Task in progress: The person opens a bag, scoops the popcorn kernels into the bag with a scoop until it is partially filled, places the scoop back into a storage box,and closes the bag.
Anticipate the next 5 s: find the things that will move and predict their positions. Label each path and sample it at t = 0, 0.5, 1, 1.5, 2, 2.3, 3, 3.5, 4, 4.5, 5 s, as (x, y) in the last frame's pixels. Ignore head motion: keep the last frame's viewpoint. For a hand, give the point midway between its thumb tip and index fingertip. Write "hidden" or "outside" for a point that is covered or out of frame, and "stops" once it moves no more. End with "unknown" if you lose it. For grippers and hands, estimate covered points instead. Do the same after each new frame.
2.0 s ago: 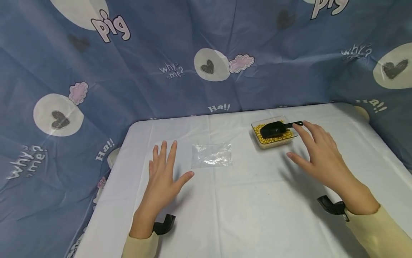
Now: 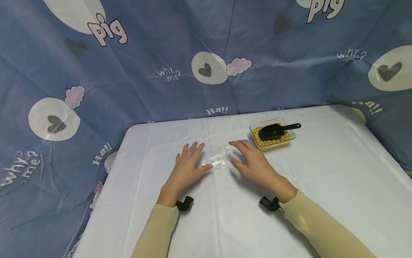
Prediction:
small clear plastic zip bag: (213, 158) (213, 158) (215, 157) (219, 160) (220, 160) (220, 160) (222, 159) (222, 160) stops
left hand: (204, 154) (207, 159) (206, 158) (209, 161) (209, 161) (210, 160) (214, 159) (214, 156) (218, 158) stops
right hand: (226, 151) (225, 156) (225, 156) (228, 156) (227, 159) (225, 159) (226, 157) (225, 159) (222, 164) stops

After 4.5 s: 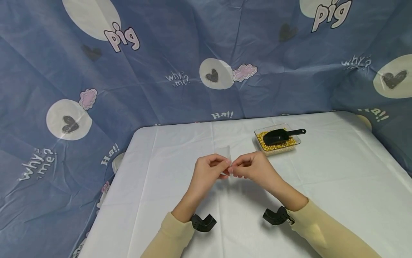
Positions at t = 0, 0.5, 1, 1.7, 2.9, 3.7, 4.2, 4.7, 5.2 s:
left hand: (226, 161) (225, 162) (226, 165) (225, 166) (223, 165) (218, 169) (220, 170) (220, 172) (211, 172)
right hand: (226, 169) (226, 168) (227, 169) (228, 169) (231, 165) (233, 167) (231, 169) (235, 171) (241, 167)

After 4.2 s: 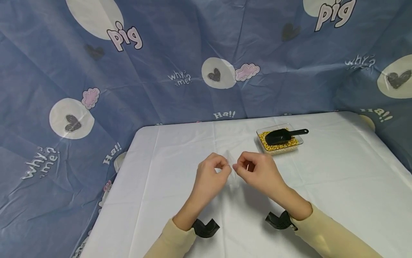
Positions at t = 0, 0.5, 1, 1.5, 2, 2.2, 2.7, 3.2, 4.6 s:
small clear plastic zip bag: (232, 170) (233, 170) (234, 168) (233, 165) (233, 160) (234, 160) (234, 161) (237, 165) (236, 170)
left hand: (223, 169) (222, 171) (214, 172) (210, 172) (208, 170) (209, 168) (215, 164) (238, 164) (241, 168)
right hand: (233, 168) (237, 170) (244, 167) (246, 166) (251, 167) (254, 167) (250, 164) (244, 161) (244, 168)

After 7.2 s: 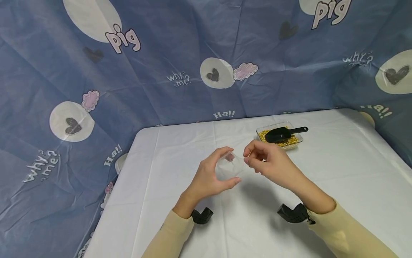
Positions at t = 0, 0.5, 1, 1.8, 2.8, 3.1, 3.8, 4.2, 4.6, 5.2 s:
small clear plastic zip bag: (230, 167) (227, 164) (227, 164) (229, 165) (229, 164) (225, 162) (222, 159) (225, 156) (228, 154) (231, 152)
black plastic scoop: (282, 134) (282, 134) (282, 134) (279, 135) (279, 135) (278, 135) (280, 131) (285, 127) (290, 125) (284, 126)
left hand: (232, 165) (229, 162) (229, 162) (230, 162) (231, 161) (228, 159) (222, 155) (225, 153) (229, 151) (232, 150)
right hand: (242, 159) (254, 145) (272, 132) (290, 129) (287, 135) (288, 137) (292, 131) (298, 126) (301, 124) (296, 127)

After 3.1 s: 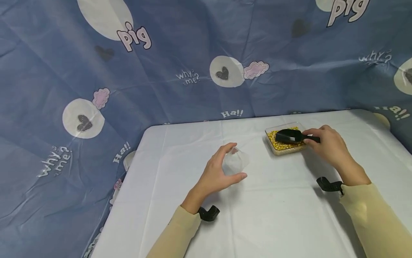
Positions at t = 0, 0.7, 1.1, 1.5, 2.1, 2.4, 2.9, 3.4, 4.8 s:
small clear plastic zip bag: (235, 162) (231, 158) (234, 156) (237, 154) (240, 152) (240, 151) (240, 151) (240, 150) (236, 150)
black plastic scoop: (293, 136) (295, 132) (301, 128) (306, 126) (299, 127) (297, 129) stops
left hand: (237, 159) (232, 155) (234, 153) (238, 151) (241, 150) (240, 149) (240, 148) (240, 148) (236, 146)
right hand: (299, 137) (303, 132) (309, 127) (313, 124) (307, 128) (304, 130) (304, 131) (302, 133) (306, 132)

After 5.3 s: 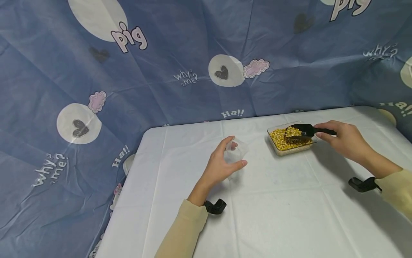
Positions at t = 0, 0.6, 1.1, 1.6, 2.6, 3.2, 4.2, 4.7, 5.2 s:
small clear plastic zip bag: (236, 151) (236, 151) (238, 152) (239, 153) (240, 154) (239, 157) (238, 160) stops
black plastic scoop: (303, 132) (301, 133) (296, 136) (288, 137) (268, 143) (260, 147) (251, 154) (248, 155) (246, 155)
scoopful of yellow popcorn kernels: (293, 133) (290, 134) (285, 137) (276, 139) (259, 146) (252, 151) (243, 157) (241, 160) (240, 161)
left hand: (236, 148) (237, 148) (239, 149) (240, 149) (241, 150) (243, 151) (244, 156) stops
right hand: (310, 130) (308, 133) (303, 136) (294, 137) (275, 141) (266, 145) (257, 151) (253, 153) (250, 154)

